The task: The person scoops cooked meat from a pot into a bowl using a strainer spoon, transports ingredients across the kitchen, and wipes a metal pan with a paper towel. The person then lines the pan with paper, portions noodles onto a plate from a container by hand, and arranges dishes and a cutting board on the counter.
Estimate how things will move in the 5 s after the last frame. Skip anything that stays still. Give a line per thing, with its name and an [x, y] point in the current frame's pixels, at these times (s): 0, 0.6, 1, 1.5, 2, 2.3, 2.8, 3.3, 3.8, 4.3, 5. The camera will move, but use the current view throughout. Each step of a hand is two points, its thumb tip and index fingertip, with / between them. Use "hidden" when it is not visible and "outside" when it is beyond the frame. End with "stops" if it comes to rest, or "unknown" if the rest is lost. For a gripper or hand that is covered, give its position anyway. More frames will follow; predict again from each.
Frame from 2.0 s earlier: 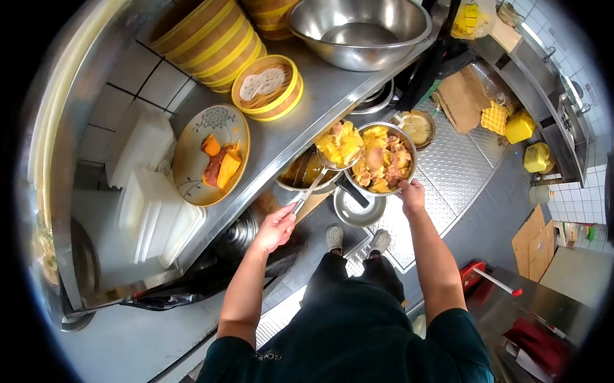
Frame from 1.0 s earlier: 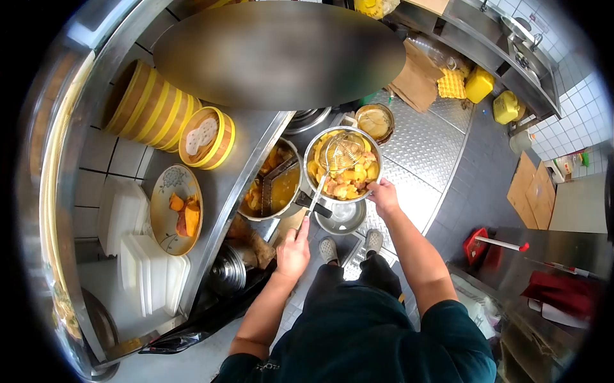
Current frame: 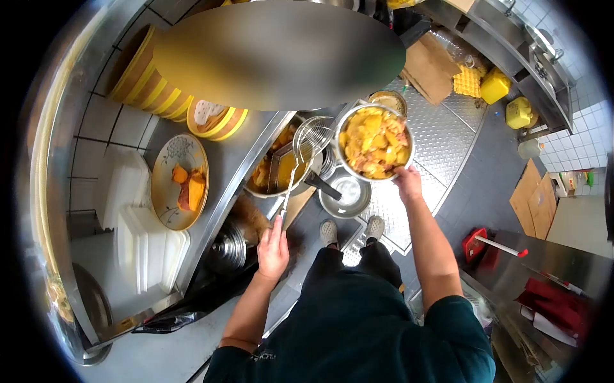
steel bowl of cooked yellow meat: [374, 143] [406, 140] [406, 149] [396, 148] [389, 149] [380, 150] [364, 152] [354, 156] [348, 155] [348, 156] [354, 155]
wire strainer spoon: [307, 151] [280, 169] [277, 171] [285, 170] [274, 175] [285, 171] [282, 170] [285, 166] [286, 165] [286, 169] [336, 153]
left hand: [283, 235]/[279, 216] [270, 205]/[275, 188] [268, 196]/[269, 194] [258, 208]/[262, 203] [274, 197]/[274, 194] [259, 207]/[263, 202] [256, 214]/[259, 207] [257, 217]/[260, 210] [264, 224]/[266, 216] [270, 227]/[271, 219] [321, 225]/[317, 208]
right hand: [396, 168]/[395, 162] [425, 168]/[425, 163] [424, 179]/[425, 176] [415, 178]/[418, 175] [411, 178]/[413, 175] [404, 176]/[405, 171] [388, 174]/[388, 170] [376, 174]/[376, 169] stops

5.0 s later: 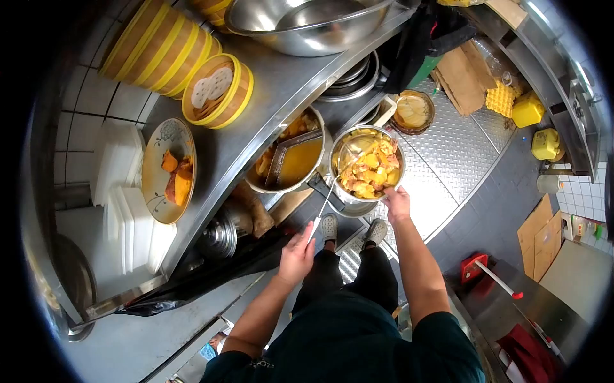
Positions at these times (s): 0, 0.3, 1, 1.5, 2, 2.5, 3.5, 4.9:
steel bowl of cooked yellow meat: [367, 164] [371, 155] [382, 154] [406, 159] [417, 173] [420, 174] [405, 166] [391, 164]
wire strainer spoon: [345, 163] [369, 162] [351, 141] [282, 165] [278, 177] [293, 167] [283, 169] [269, 170]
left hand: [314, 242]/[313, 224] [325, 238]/[329, 220] [304, 231]/[304, 213] [258, 219]/[261, 203] [259, 202]/[264, 197] [263, 202]/[266, 197] [273, 212]/[275, 212] [268, 198]/[266, 201]
right hand: [386, 189]/[385, 182] [390, 183]/[390, 179] [401, 182]/[400, 178] [423, 194]/[424, 188] [433, 207]/[434, 203] [433, 210]/[436, 207] [422, 203]/[425, 196] [413, 199]/[415, 193]

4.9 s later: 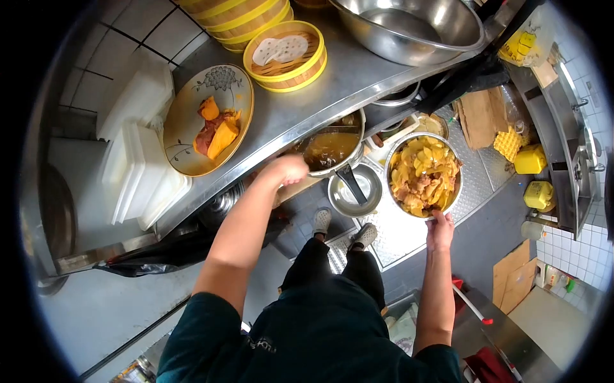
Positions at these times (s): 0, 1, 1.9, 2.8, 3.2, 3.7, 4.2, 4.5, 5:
steel bowl of cooked yellow meat: [423, 175] [417, 176] [416, 175] [403, 162] [407, 157] [422, 161] [427, 175] [401, 201] [331, 278]
wire strainer spoon: [309, 149] [312, 152] [301, 153] [354, 135] [403, 153] [319, 152] [290, 158] stops
left hand: [300, 177]/[297, 180] [307, 183]/[309, 179] [292, 182]/[295, 180] [301, 204]/[302, 188] [323, 210]/[346, 199] [275, 210]/[283, 196] [292, 267]/[276, 252] [308, 339]/[290, 337] [319, 348]/[299, 349]
right hand: [435, 210]/[438, 205] [429, 210]/[432, 205] [428, 209]/[431, 206] [413, 193]/[415, 187] [417, 188]/[417, 182] [431, 195]/[434, 192] [448, 206]/[448, 193] [436, 221]/[430, 206] [372, 280]/[364, 270]

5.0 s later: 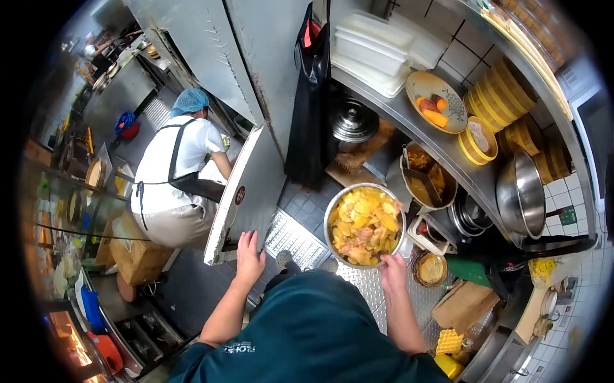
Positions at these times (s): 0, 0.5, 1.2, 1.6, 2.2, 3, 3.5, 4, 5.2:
steel bowl of cooked yellow meat: [365, 226] [334, 221] [313, 222] [312, 217] [320, 218] [325, 219] [327, 219] [326, 219] [310, 207]
left hand: [263, 253]/[255, 233] [232, 245]/[225, 226] [223, 244]/[220, 233] [226, 249]/[222, 236] [232, 252]/[228, 239] [237, 251]/[232, 239] [237, 251]/[231, 240] [217, 241]/[207, 222] [241, 297]/[234, 293]
right hand: [382, 256]/[385, 246] [350, 256]/[353, 247] [325, 258]/[332, 250] [329, 252]/[334, 243] [339, 251]/[344, 241] [345, 254]/[348, 242] [347, 252]/[351, 242] [346, 252]/[349, 241] [338, 230]/[339, 222]

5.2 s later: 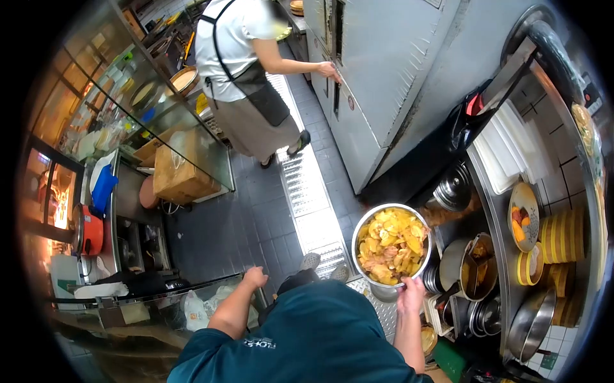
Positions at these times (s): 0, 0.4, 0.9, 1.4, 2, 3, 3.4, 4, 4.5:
steel bowl of cooked yellow meat: [391, 245] [374, 225] [325, 149] [276, 87] [235, 38] [238, 13] [231, 9] [212, 12] [215, 16]
left hand: [267, 276]/[261, 268] [267, 291]/[259, 286] [237, 240]/[233, 239] [238, 112]/[238, 109] [219, 47]/[221, 50] [232, 18]/[231, 20] [227, 15]/[226, 17] [208, 17]/[207, 17] [211, 21]/[211, 21]
right hand: [403, 277]/[407, 271] [394, 253]/[395, 246] [345, 170]/[345, 164] [290, 93]/[291, 90] [249, 40]/[249, 40] [249, 14]/[249, 14] [241, 8]/[242, 8] [253, 16]/[253, 17] [268, 23]/[270, 24]

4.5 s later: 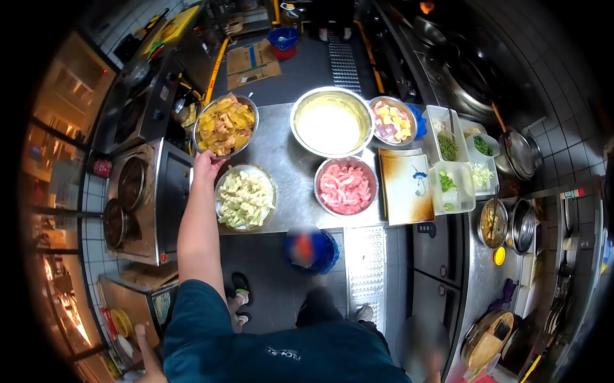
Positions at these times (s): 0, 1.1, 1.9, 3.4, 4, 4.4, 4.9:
steel bowl of cooked yellow meat: [225, 125] [240, 128] stops
steel bowl of raw pink meat: [345, 187] [345, 187] [347, 222] [411, 179] stops
plate of chopped pale vegetables: [244, 197] [244, 197] [244, 197] [244, 197] [244, 197] [244, 198] [280, 200]
left hand: [214, 154]/[212, 143] [303, 176]/[295, 172] [333, 244]/[330, 244] [400, 190]/[397, 194] [253, 233]/[246, 233] [248, 227]/[234, 227] [278, 232]/[259, 225]
right hand: [428, 349]/[429, 346] [431, 328]/[430, 327] [454, 276]/[452, 278] [439, 271]/[436, 270] [437, 276]/[435, 277] [440, 268]/[437, 269] [434, 279]/[431, 281]

